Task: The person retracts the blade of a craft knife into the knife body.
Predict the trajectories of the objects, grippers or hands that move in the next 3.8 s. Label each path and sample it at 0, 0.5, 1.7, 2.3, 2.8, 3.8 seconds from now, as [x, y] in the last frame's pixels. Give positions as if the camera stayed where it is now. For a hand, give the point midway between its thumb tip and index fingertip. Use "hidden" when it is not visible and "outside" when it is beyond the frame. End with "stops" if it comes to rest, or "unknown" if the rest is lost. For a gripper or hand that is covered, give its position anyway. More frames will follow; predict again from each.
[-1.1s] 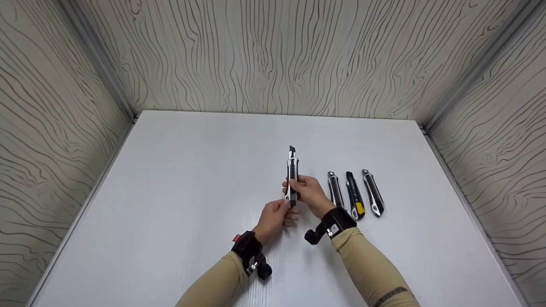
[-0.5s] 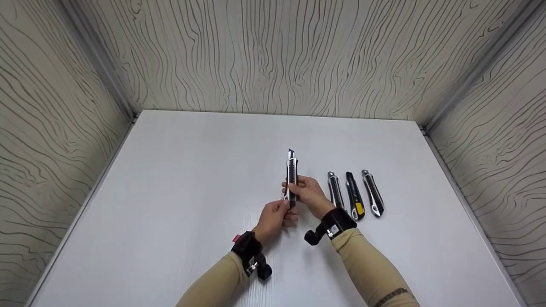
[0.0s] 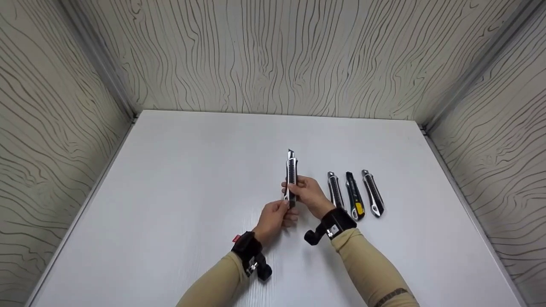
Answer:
silver and black craft knife: [292, 178] [291, 178] [292, 180] [306, 184] [312, 188] [311, 196]
left hand: [299, 213] [298, 212] [300, 213] [314, 220] [320, 223] [301, 215]
right hand: [294, 190] [294, 191] [296, 196] [311, 199] [318, 200] [318, 206]

